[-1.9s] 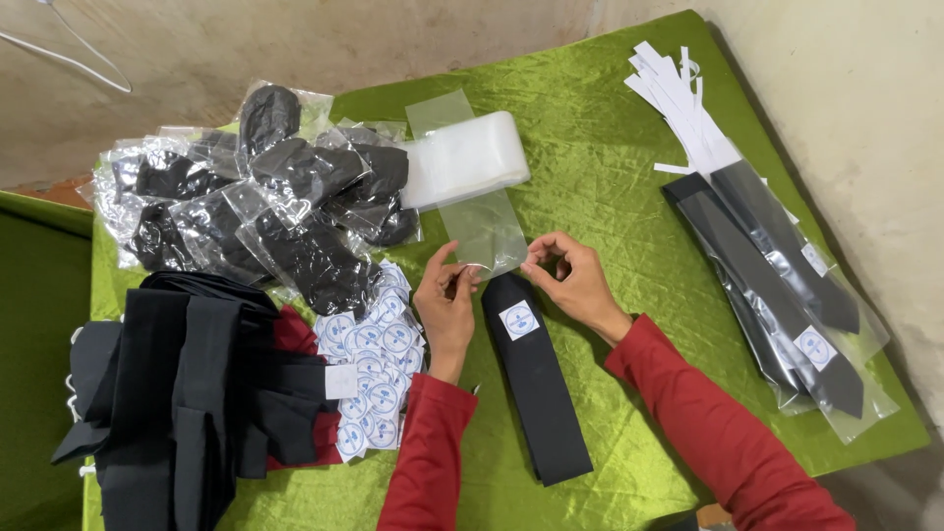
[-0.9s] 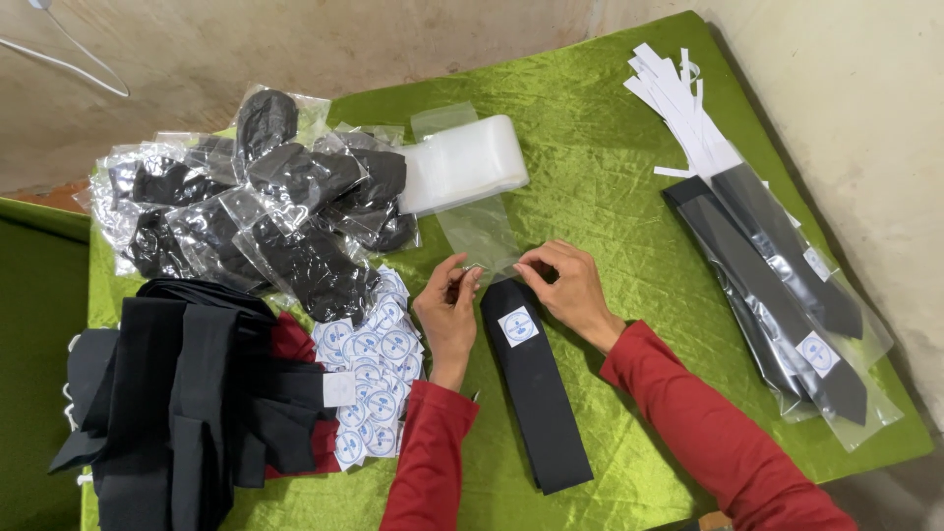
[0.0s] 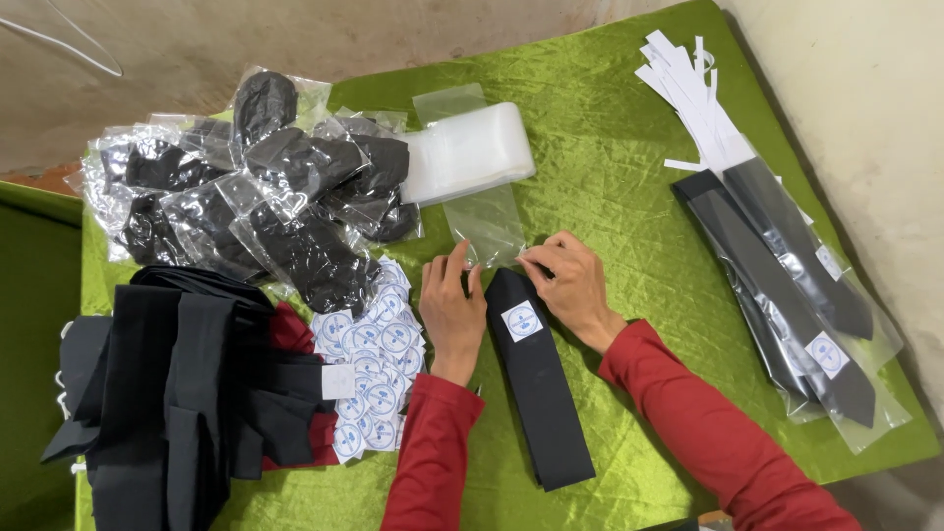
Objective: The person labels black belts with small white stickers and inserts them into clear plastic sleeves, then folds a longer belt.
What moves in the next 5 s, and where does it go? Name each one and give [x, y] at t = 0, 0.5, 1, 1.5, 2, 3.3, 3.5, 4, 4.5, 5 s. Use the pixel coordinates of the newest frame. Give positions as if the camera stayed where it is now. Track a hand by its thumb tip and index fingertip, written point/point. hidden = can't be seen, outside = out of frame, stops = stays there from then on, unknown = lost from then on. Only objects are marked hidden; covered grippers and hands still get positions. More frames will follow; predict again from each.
clear plastic sleeve: [470, 180] [475, 174] [472, 173] [467, 173] [473, 186] [469, 207] [469, 207] [468, 205] [469, 207] [472, 213]
left hand: [471, 267]/[466, 248] [489, 263]/[473, 247] [475, 267]/[467, 256] [478, 270]/[465, 253] [482, 287]/[471, 259] [540, 366]/[529, 358] [531, 361]/[525, 354] [519, 334]/[520, 319] [507, 330]/[485, 314] [501, 327]/[475, 305]
right hand: [525, 261]/[527, 262] [522, 259]/[526, 264] [521, 256]/[524, 260] [518, 257]/[523, 264] [526, 275]/[530, 274] [523, 286]/[528, 282] [525, 284]/[529, 282] stops

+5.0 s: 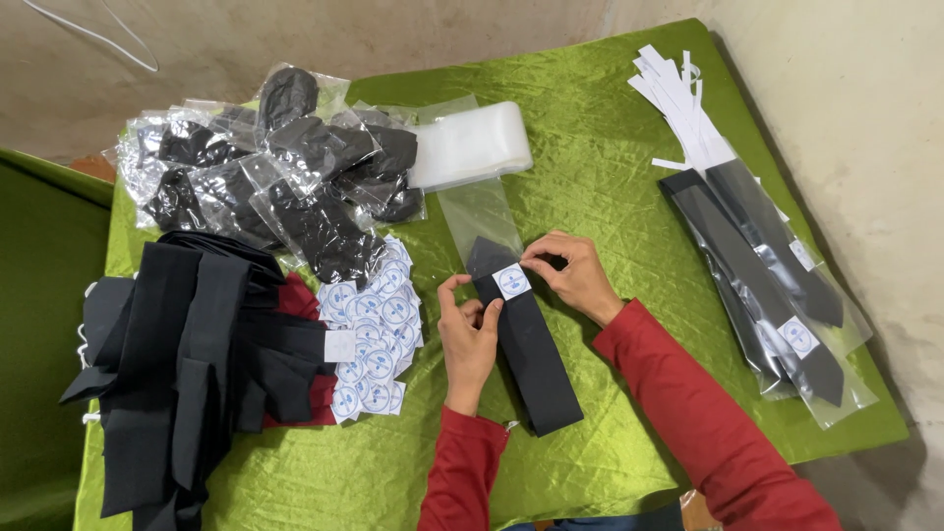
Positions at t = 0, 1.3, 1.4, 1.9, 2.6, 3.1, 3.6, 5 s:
folded black tie with white sticker: [528, 338] [523, 336] [523, 336] [527, 339] [526, 339] [523, 345] [527, 349] [540, 373]
clear plastic sleeve: [470, 192] [490, 193] [491, 193] [469, 207] [455, 214] [467, 220] [468, 220] [491, 257]
left hand: [493, 301]/[470, 280] [470, 294]/[457, 290] [471, 280]/[453, 274] [491, 293]/[486, 284] [490, 296]/[472, 277] [490, 299]/[476, 273] [482, 289]/[490, 297] [512, 341]/[488, 320]
right hand: [522, 259]/[521, 262] [534, 282]/[528, 284] [533, 282]/[528, 283] [528, 298]/[531, 280] [545, 327]/[554, 287] [541, 359]/[543, 339] [548, 353]/[544, 334] [556, 426]/[566, 393]

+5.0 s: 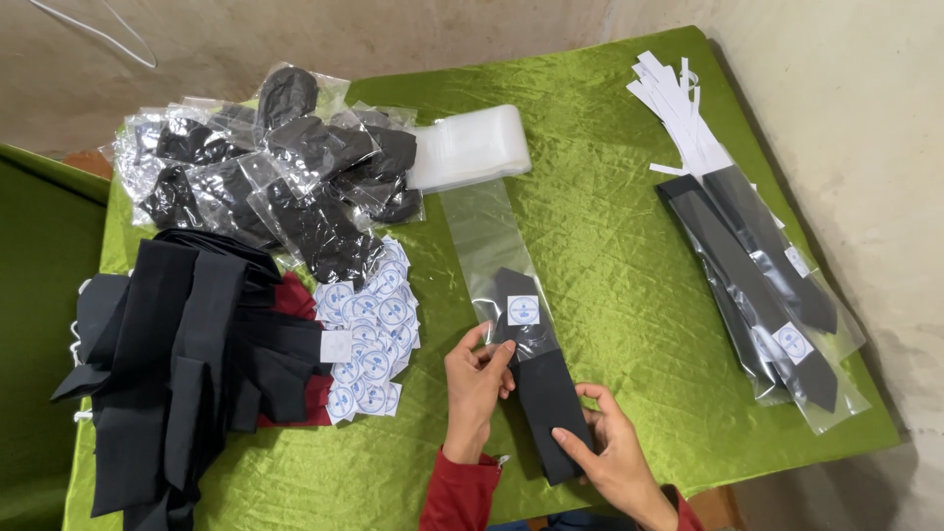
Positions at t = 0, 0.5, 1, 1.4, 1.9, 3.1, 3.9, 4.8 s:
folded black tie with white sticker: [540, 375] [538, 377] [529, 358] [522, 343] [516, 335] [519, 342] [517, 369] [512, 274]
clear plastic sleeve: [493, 258] [496, 270] [504, 287] [506, 296] [506, 310] [519, 346] [516, 370] [512, 279]
left hand: [513, 342]/[488, 321] [522, 361]/[514, 343] [521, 371]/[498, 348] [520, 380]/[504, 358] [523, 394]/[503, 370] [543, 445]/[537, 427] [482, 483]/[486, 473] [492, 254]/[480, 228]
right hand: [556, 428]/[565, 395] [562, 435]/[570, 385] [552, 455]/[550, 411] [546, 447]/[552, 395] [553, 431]/[570, 381] [564, 441]/[558, 416] [558, 398]/[495, 395] [527, 228]/[527, 228]

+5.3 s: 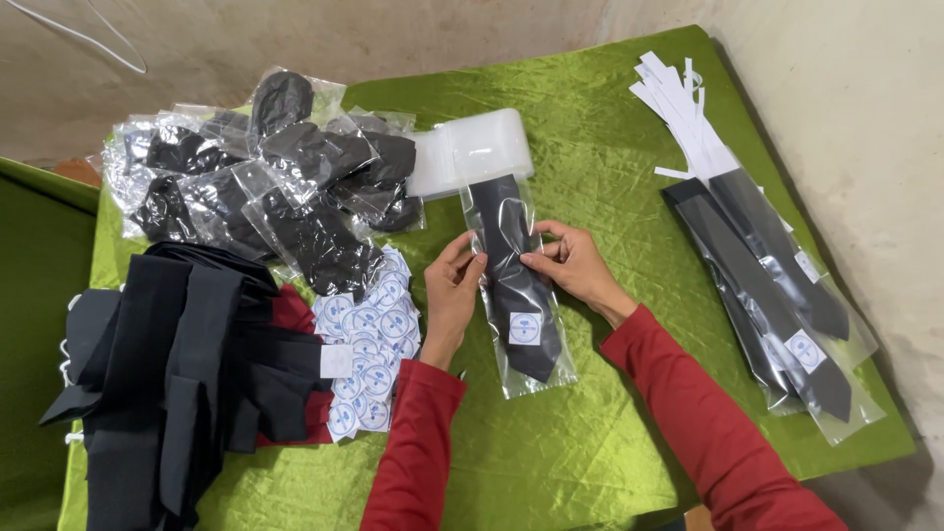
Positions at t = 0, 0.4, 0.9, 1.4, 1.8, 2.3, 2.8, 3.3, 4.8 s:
folded black tie with white sticker: [515, 277] [523, 292] [527, 284] [524, 289] [525, 288] [528, 283] [675, 257] [797, 276] [780, 289]
clear plastic sleeve: [515, 280] [523, 286] [527, 279] [524, 281] [526, 280] [528, 276] [674, 250] [796, 271] [779, 285]
left hand: [482, 255]/[475, 229] [511, 273]/[491, 232] [545, 345]/[506, 286] [524, 373]/[498, 314] [535, 385]/[497, 323] [541, 396]/[505, 330] [496, 338]/[490, 331] [494, 342]/[491, 329] [490, 345]/[489, 331]
right hand: [526, 259]/[528, 236] [523, 252]/[531, 252] [528, 242]/[538, 246] [528, 244]/[533, 242] [524, 244]/[541, 251] [529, 237]/[536, 240] [675, 205]/[674, 200] [781, 227]/[775, 220] [760, 302]/[772, 264]

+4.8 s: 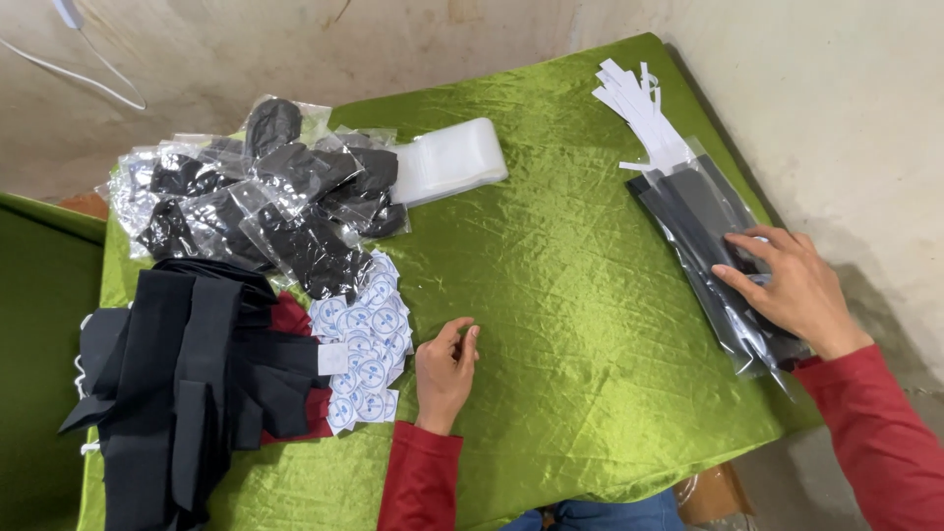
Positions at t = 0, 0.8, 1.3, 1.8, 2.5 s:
long unlabeled black tie: [202, 364] [202, 364] [199, 364] [24, 455] [477, 352]
left hand: [475, 332]/[474, 321] [315, 334]/[291, 326] [205, 336]/[185, 316] outside [430, 328]/[438, 280]
right hand: [718, 273]/[728, 239] [782, 300]/[794, 274] [644, 412]/[638, 404] [641, 404]/[637, 395] [539, 394]/[529, 378]

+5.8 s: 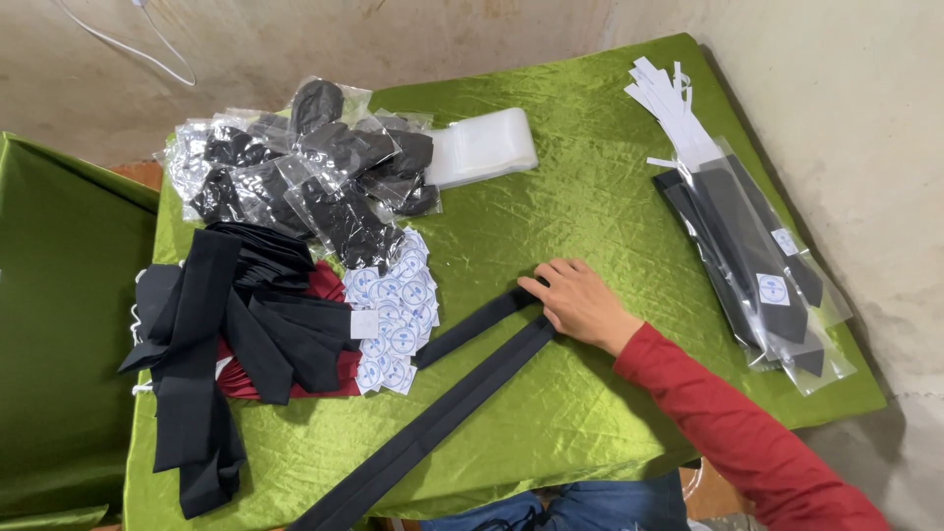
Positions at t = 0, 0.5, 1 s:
long unlabeled black tie: [469, 392] [465, 359] hidden
right hand: [548, 300]/[527, 284] [602, 163]/[601, 196] [608, 184]/[634, 166]

